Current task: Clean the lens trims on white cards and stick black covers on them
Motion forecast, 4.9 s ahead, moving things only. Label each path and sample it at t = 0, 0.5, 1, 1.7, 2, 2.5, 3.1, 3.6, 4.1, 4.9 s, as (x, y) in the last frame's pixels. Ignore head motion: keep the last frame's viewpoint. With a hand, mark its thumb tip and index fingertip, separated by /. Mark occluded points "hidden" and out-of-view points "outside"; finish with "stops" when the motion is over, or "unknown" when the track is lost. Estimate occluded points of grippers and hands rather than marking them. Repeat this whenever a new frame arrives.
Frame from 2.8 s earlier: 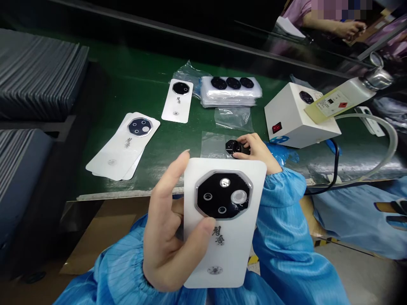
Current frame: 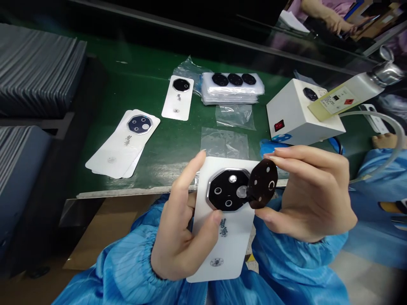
white card with octagonal lens trim: (223, 220) (220, 217) (217, 215) (218, 213) (217, 214) (218, 215) (218, 217) stops
black octagonal lens cover: (262, 184) (253, 188) (226, 189) (226, 188) (225, 188) (224, 190) (224, 190) (222, 190) (221, 189) (219, 188)
left hand: (224, 216)/(206, 152) (221, 210)/(205, 150) (202, 198)/(199, 156) (204, 195)/(199, 156) (204, 195)/(199, 155) (202, 195)/(198, 157) (202, 194)/(197, 157) (204, 192)/(198, 159) (200, 190)/(193, 156) (216, 197)/(196, 158)
right hand: (254, 208)/(273, 159) (243, 208)/(269, 161) (225, 209)/(233, 173) (223, 204)/(237, 173) (222, 203)/(236, 173) (222, 206)/(234, 175) (221, 208)/(235, 175) (220, 211)/(230, 178) (220, 209)/(229, 173) (219, 206)/(227, 175)

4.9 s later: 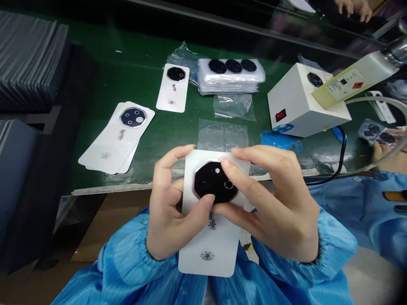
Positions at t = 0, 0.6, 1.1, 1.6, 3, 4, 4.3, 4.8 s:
left hand: (213, 191)/(191, 151) (204, 195)/(194, 149) (218, 202)/(194, 153) (207, 197)/(192, 152) (214, 210)/(196, 152) (210, 199)/(191, 149) stops

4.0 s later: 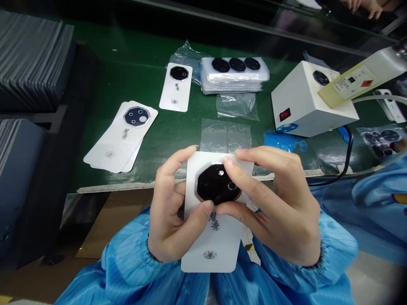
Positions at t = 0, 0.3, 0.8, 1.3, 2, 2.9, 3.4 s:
white card with octagonal lens trim: (215, 213) (215, 213) (216, 215) (218, 219) (218, 220) (227, 215) (230, 217)
black octagonal lens cover: (219, 184) (219, 185) (220, 184) (221, 189) (221, 189) (229, 196) (231, 198)
left hand: (213, 199)/(195, 148) (212, 200)/(195, 148) (214, 200)/(195, 146) (215, 208)/(193, 148) (215, 207)/(193, 149) (218, 211)/(198, 155) (220, 211)/(201, 158)
right hand: (219, 201)/(225, 165) (220, 205)/(226, 169) (221, 205)/(229, 164) (222, 220)/(232, 171) (224, 219)/(229, 173) (235, 195)/(254, 208) (238, 197)/(262, 213)

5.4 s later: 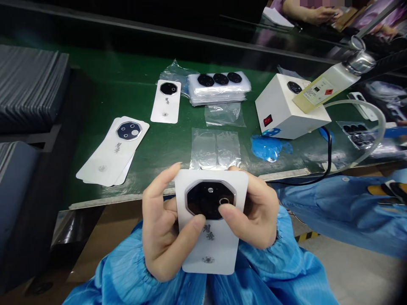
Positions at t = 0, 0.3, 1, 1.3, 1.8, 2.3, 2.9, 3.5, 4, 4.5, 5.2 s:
white card with octagonal lens trim: (210, 222) (214, 223) (215, 229) (216, 227) (146, 180) (182, 192) (198, 197) (199, 198) (200, 197) (201, 193) (203, 198)
black octagonal lens cover: (210, 200) (216, 196) (219, 198) (219, 197) (132, 153) (176, 161) (195, 169) (200, 176) (200, 172) (203, 171) (207, 178)
white cleaning wipe: (212, 168) (212, 168) (212, 168) (212, 168) (212, 168) (212, 169) (209, 163) (217, 173) (217, 173) (218, 178) (218, 186)
left hand: (201, 212)/(175, 165) (207, 215)/(179, 158) (205, 212)/(219, 221) (205, 212)/(218, 224) (137, 168)/(136, 165) (169, 174)/(175, 180) (188, 183)/(188, 199) (189, 188)/(187, 203) (190, 185)/(188, 202) (191, 183)/(193, 196) (194, 189)/(193, 203)
right hand: (218, 208)/(229, 209) (224, 196)/(221, 182) (230, 197)/(224, 184) (231, 195)/(226, 178) (226, 154)/(224, 161) (224, 165)/(226, 169) (211, 173)/(218, 165) (212, 183)/(211, 186) (210, 183)/(210, 181) (205, 190)/(207, 183) (203, 199)/(205, 191)

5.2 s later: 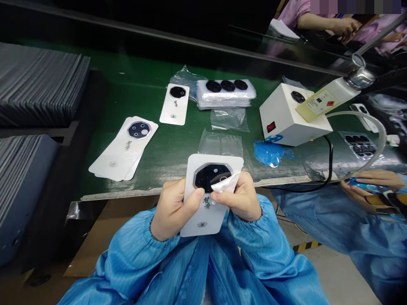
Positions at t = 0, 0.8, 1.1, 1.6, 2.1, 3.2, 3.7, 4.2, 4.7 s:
white card with octagonal lens trim: (209, 197) (205, 193) (208, 193) (211, 191) (212, 195) (212, 221) (213, 220) (215, 223) (216, 222)
black octagonal lens cover: (212, 178) (208, 170) (211, 171) (215, 174) (217, 176) (211, 190) (212, 190) (215, 193) (218, 197)
white cleaning wipe: (226, 183) (223, 180) (220, 180) (220, 181) (224, 185) (248, 153) (224, 148) (218, 150) (218, 150)
left hand: (200, 187)/(198, 200) (195, 177)/(195, 192) (198, 181)/(195, 197) (198, 185)/(201, 199) (202, 186)/(198, 203) (194, 196)/(210, 203) (195, 196)/(201, 221) (207, 216)/(215, 224) (210, 223)/(215, 233)
right hand: (209, 197)/(210, 190) (209, 195)/(205, 186) (204, 191)/(202, 180) (200, 194)/(202, 180) (202, 196)/(206, 179) (231, 157)/(235, 164) (228, 157)/(233, 139) (230, 199)/(226, 212) (229, 209)/(225, 217)

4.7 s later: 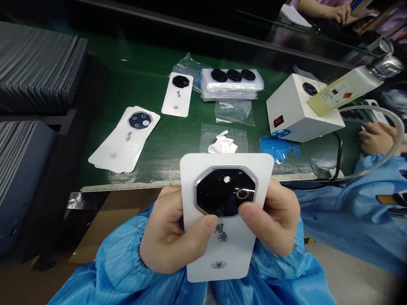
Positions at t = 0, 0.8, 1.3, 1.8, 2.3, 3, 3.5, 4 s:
white card with octagonal lens trim: (223, 219) (220, 214) (215, 209) (213, 201) (206, 207) (190, 190) (177, 87) (174, 88)
black octagonal lens cover: (226, 192) (222, 185) (218, 180) (214, 175) (208, 183) (176, 162) (178, 65) (176, 71)
white card with octagonal lens trim: (127, 139) (127, 139) (127, 139) (127, 139) (127, 139) (127, 139) (125, 136) (98, 122)
left hand: (216, 219)/(222, 230) (215, 208)/(211, 230) (210, 197)/(206, 214) (197, 181)/(188, 206) (194, 174)/(189, 196) (154, 146)/(166, 152) (134, 145)/(124, 130) (127, 140)/(58, 106)
right hand: (239, 206)/(234, 213) (223, 208)/(233, 220) (221, 200)/(226, 207) (230, 175)/(229, 193) (220, 174)/(223, 188) (201, 190)/(199, 177) (177, 77)/(182, 77) (201, 107)/(208, 107)

